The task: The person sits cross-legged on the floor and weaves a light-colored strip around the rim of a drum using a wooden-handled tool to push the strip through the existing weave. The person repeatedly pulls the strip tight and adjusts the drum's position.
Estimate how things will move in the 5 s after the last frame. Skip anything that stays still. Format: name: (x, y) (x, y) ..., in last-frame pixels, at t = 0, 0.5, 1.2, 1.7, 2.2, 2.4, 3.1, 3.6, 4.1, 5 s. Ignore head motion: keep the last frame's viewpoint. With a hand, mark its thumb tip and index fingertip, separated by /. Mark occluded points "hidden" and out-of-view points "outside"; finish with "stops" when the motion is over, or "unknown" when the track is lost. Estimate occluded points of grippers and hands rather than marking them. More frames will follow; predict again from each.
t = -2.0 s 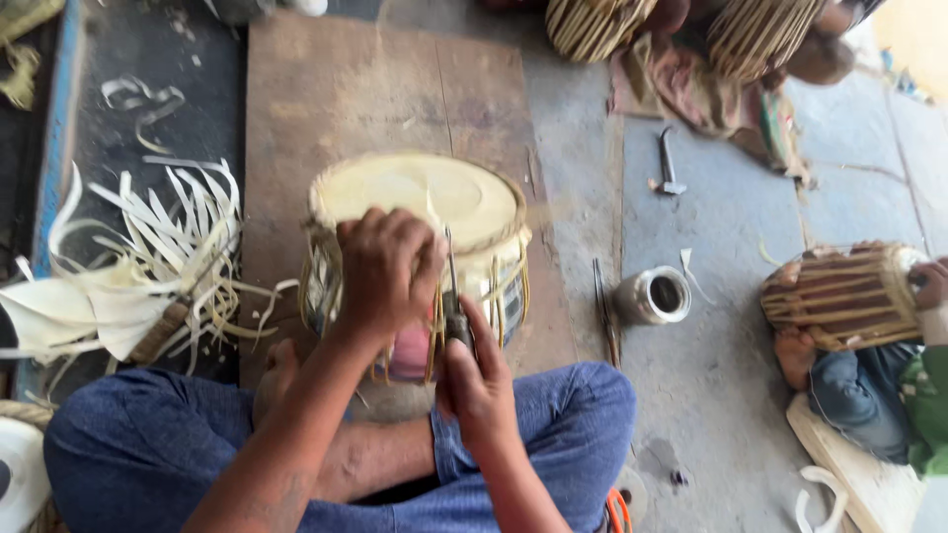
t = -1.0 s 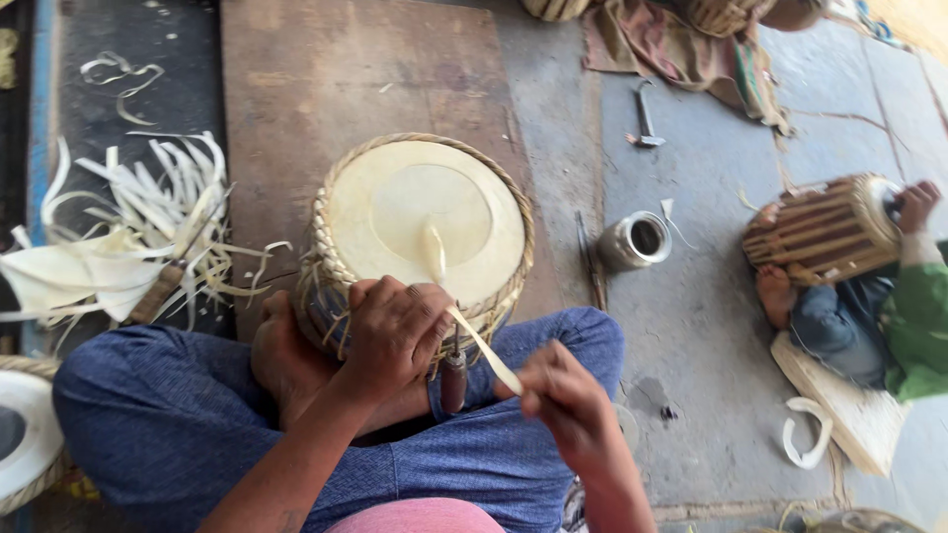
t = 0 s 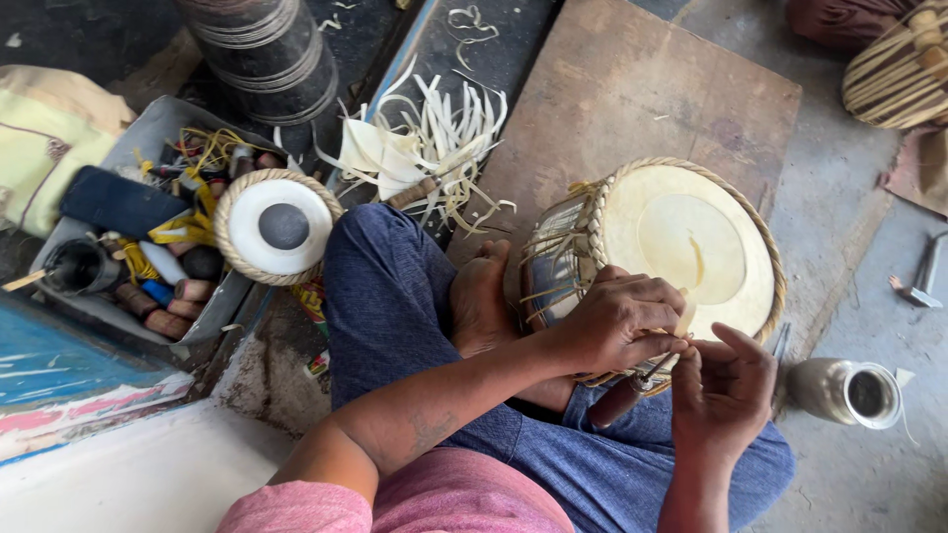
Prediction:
metal drum with cream skin and braided rim: (659, 266) (661, 256) (661, 255) (659, 261) (660, 230) (663, 218) (688, 277) (687, 272) (676, 270) (701, 225)
awl with dark wooden handle: (618, 400) (618, 400) (618, 400) (618, 400) (676, 353) (669, 394) outside outside outside (756, 326)
light-colored rawhide weaving strip: (681, 326) (692, 340) (687, 315) (682, 323) (701, 335) (710, 341) (743, 364) (744, 383) (813, 171) (813, 171)
left hand: (685, 352)/(677, 333) (679, 334)/(669, 320) (681, 337)/(672, 324) (671, 357)/(682, 344) (712, 271)/(718, 248) (711, 221)/(711, 204) (676, 374)/(708, 358) (665, 367)/(692, 365) (661, 331)/(664, 319) (737, 262)/(708, 209)
right hand: (686, 348)/(722, 328) (710, 350)/(754, 332) (680, 348)/(697, 331) (696, 346)/(733, 330) (648, 342)/(689, 325) (613, 378)/(623, 361) (650, 388)/(672, 394) (654, 438)/(671, 445) (584, 520)/(617, 528) (713, 349)/(733, 314)

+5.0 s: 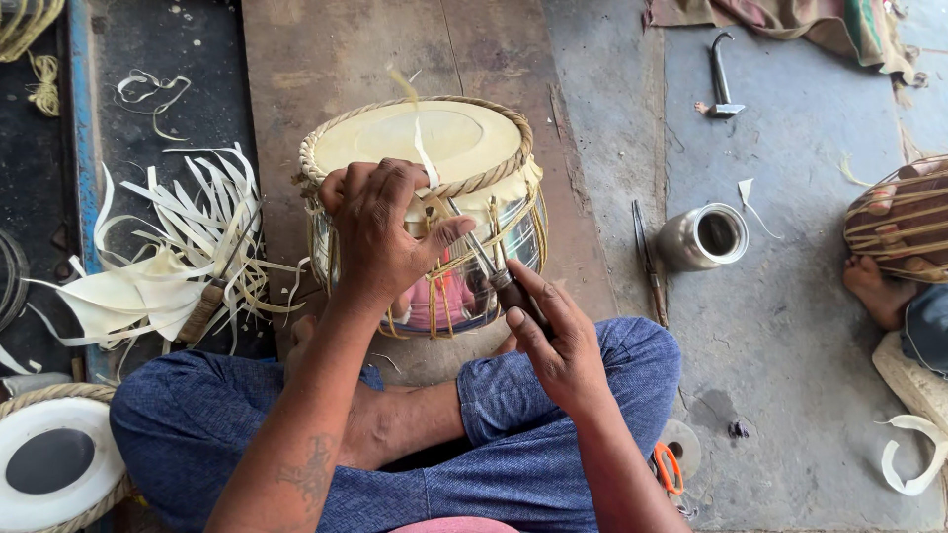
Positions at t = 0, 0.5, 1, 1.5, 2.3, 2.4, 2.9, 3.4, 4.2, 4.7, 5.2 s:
metal drum with cream skin and braided rim: (427, 207) (420, 209) (430, 222) (437, 263) (421, 281) (417, 275) (429, 281) (423, 278) (415, 277) (415, 272) (425, 270)
awl with dark wooden handle: (511, 293) (502, 303) (494, 320) (486, 417) stops
light-colored rawhide weaving strip: (422, 148) (422, 148) (422, 148) (486, 409) (466, 388) (461, 387) (449, 395) (429, 385) (425, 383) (430, 382) (453, 385)
left hand: (478, 226)/(427, 185) (482, 226)/(418, 196) (476, 249)/(432, 234) (477, 363)/(484, 362) (471, 349)/(482, 337) (466, 349)/(477, 343) (483, 383)/(473, 338) (469, 361)/(449, 354) (460, 366)/(444, 366) (465, 368)/(446, 371) (476, 375)/(460, 377)
right hand: (511, 314)/(515, 265) (526, 306)/(503, 272) (508, 334)/(502, 295) (513, 373)/(498, 385) (522, 348)/(511, 336) (520, 356)/(515, 349) (500, 367)/(482, 335) (497, 358)/(502, 314) (482, 362)/(488, 323) (483, 358)/(485, 323) (488, 354)/(486, 316)

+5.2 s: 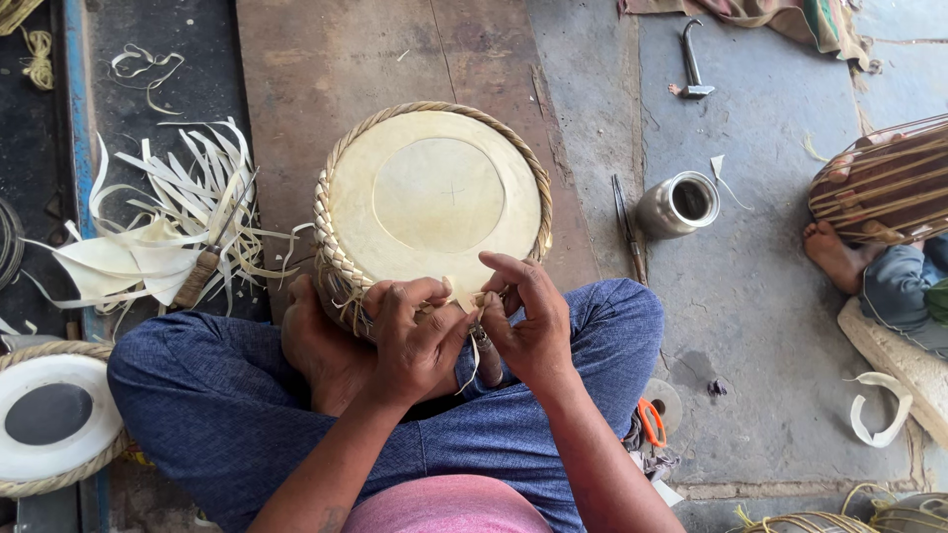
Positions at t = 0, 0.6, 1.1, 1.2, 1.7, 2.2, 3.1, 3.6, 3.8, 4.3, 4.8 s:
metal drum with cream skin and braided rim: (432, 212) (444, 193) (436, 200) (429, 206) (439, 210) (446, 203) (446, 211) (435, 212) (438, 220) (417, 207) (428, 206)
awl with dark wooden handle: (486, 355) (500, 324) (542, 453) (542, 453) (542, 453) (542, 453) (727, 211) (779, 154) (676, 163) (446, 161) (394, 188)
light-colored rawhide weaving strip: (462, 296) (477, 193) (503, 306) (503, 306) (512, 300) (493, 312) stops
left hand: (479, 312)/(464, 311) (479, 218)/(473, 203) (476, 293)/(478, 289) (477, 299)/(462, 276) (467, 309)/(481, 284) (462, 313)/(472, 282) (438, 317)/(430, 304) (437, 284)/(432, 274) (434, 286)/(433, 273) (422, 280)/(424, 265) (412, 279)/(414, 263)
right hand: (489, 296)/(488, 257) (475, 319)/(478, 272) (519, 418)/(507, 390) (520, 348)/(522, 337) (519, 326)/(539, 327) (519, 396)/(547, 388) (716, 222)/(736, 206) (819, 162)/(826, 164) (747, 157)/(732, 154) (501, 156)/(510, 143) (411, 171)/(419, 225)

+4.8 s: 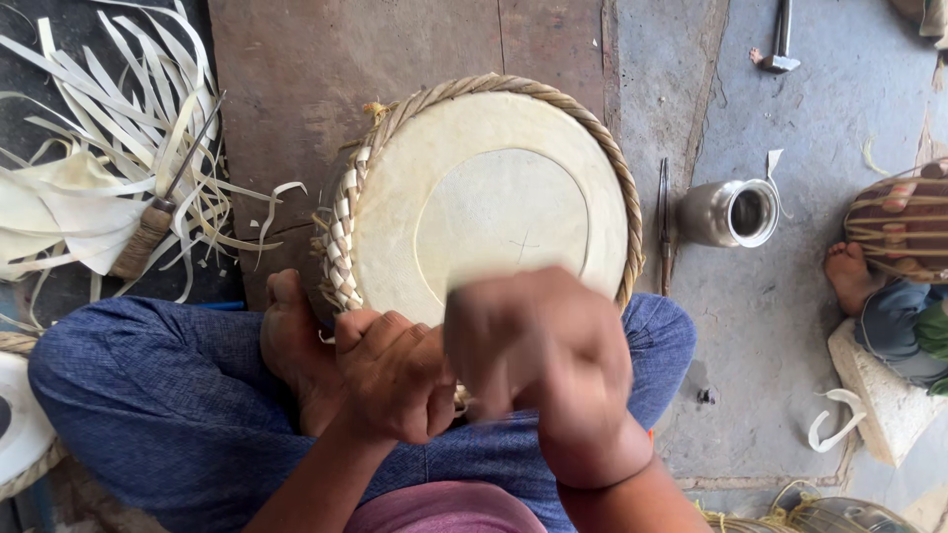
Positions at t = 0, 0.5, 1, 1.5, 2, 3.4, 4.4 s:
metal drum with cream skin and braided rim: (481, 230) (497, 258) (497, 258) (497, 258) (497, 258) (504, 261) (494, 263)
awl with dark wooden handle: (496, 348) (539, 350) (539, 350) (539, 350) (522, 339) (546, 335) outside
light-colored rawhide weaving strip: (589, 473) (589, 473) (446, 421) (452, 423) (432, 382) (453, 400) (460, 377)
left hand: (456, 363)/(459, 332) (423, 439)/(422, 413) (457, 429)/(452, 425) (471, 431)/(474, 405) (438, 376)/(438, 362) (459, 404)/(480, 403) (468, 402)/(479, 397)
right hand: (533, 319)/(509, 362) (642, 370)/(611, 357) (460, 447)/(453, 450) (485, 450)/(482, 437) (511, 283)/(551, 207) (535, 277)/(546, 216) (524, 441)/(545, 419)

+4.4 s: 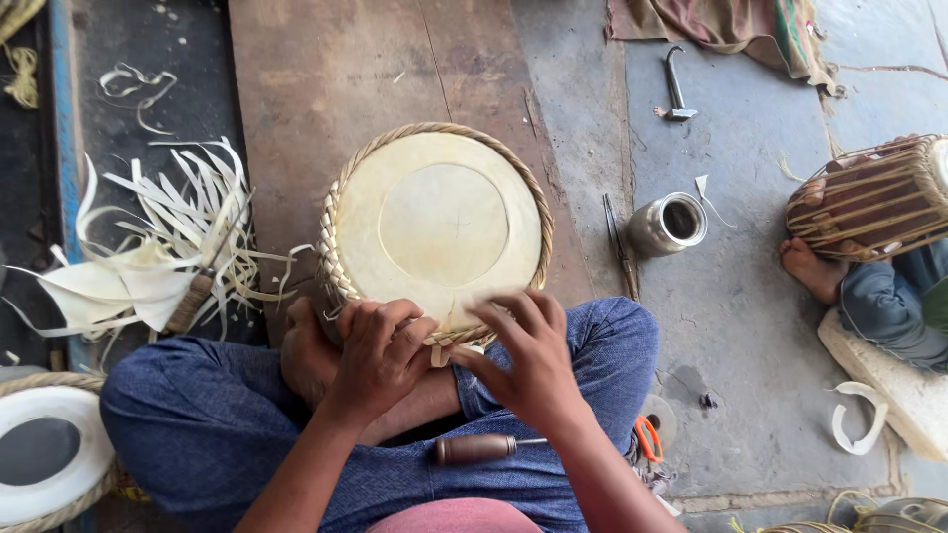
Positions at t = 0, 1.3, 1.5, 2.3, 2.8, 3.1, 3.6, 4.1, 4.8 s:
metal drum with cream skin and braided rim: (437, 237) (439, 238) (439, 238) (425, 230) (418, 235) (421, 234) (415, 232) (444, 239) (444, 239)
awl with dark wooden handle: (481, 447) (522, 384) (742, 272) (621, 256) (531, 245) (455, 249) (440, 274) (450, 255) (450, 255)
light-colored rawhide weaving strip: (438, 349) (490, 333) (490, 333) (490, 333) hidden hidden hidden (443, 387) (433, 371)
left hand: (438, 345)/(436, 322) (433, 352)/(422, 336) (435, 358)/(421, 341) (435, 328)/(422, 321) (440, 304)/(431, 282) (433, 290)/(425, 267) (408, 291)/(406, 274) (446, 374)/(439, 378) (446, 379)/(448, 361)
right hand: (475, 353)/(483, 326) (521, 412)/(533, 380) (703, 282)/(770, 244) (728, 257)/(734, 250) (556, 203)/(558, 187) (513, 193)/(472, 212) (438, 205)/(440, 249) (443, 402)/(437, 406) (459, 386)/(458, 371)

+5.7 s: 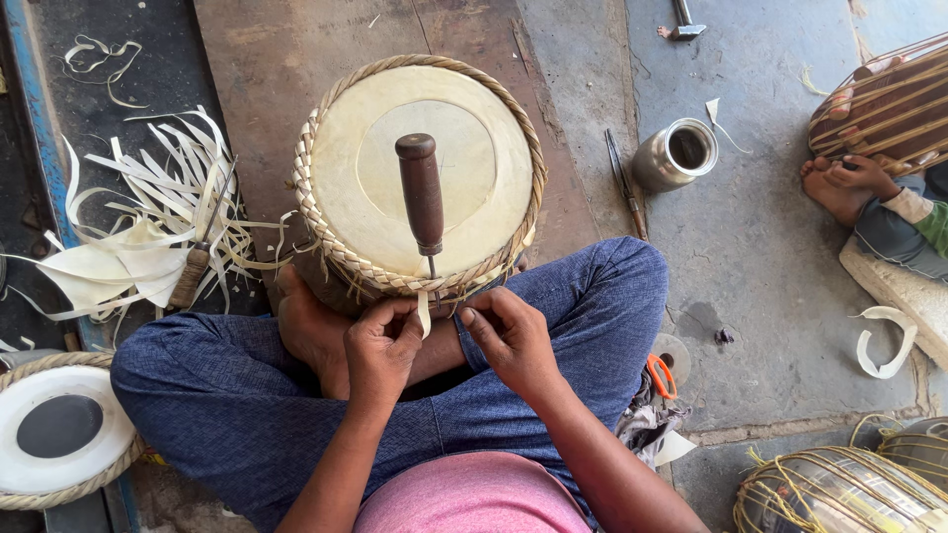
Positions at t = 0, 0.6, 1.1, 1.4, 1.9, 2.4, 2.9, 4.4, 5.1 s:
metal drum with cream skin and braided rim: (418, 182) (418, 182) (418, 182) (424, 191) (418, 205) (424, 198) (426, 194) (427, 192) (429, 186)
awl with dark wooden handle: (422, 197) (422, 197) (427, 206) (440, 208) (493, 338) (475, 384) (475, 384) (600, 233) (519, 213)
light-colored rawhide weaving strip: (424, 312) (426, 314) (434, 313) (436, 314) (439, 315) (441, 304) (476, 295) (489, 264) (489, 264)
left hand: (424, 314)/(423, 307) (432, 314)/(431, 303) (434, 312)/(419, 309) (425, 317)/(448, 293) (426, 303)/(440, 286) (436, 305)/(433, 288) (449, 307)/(430, 300) (453, 315)/(440, 293) (458, 307)/(448, 288)
right hand: (463, 313)/(469, 311) (454, 315)/(460, 306) (401, 173)/(410, 125) (420, 185)/(436, 136) (533, 382)/(512, 358) (455, 298)/(454, 285) (455, 282)/(448, 269) (650, 257)/(703, 209) (539, 258)/(588, 200)

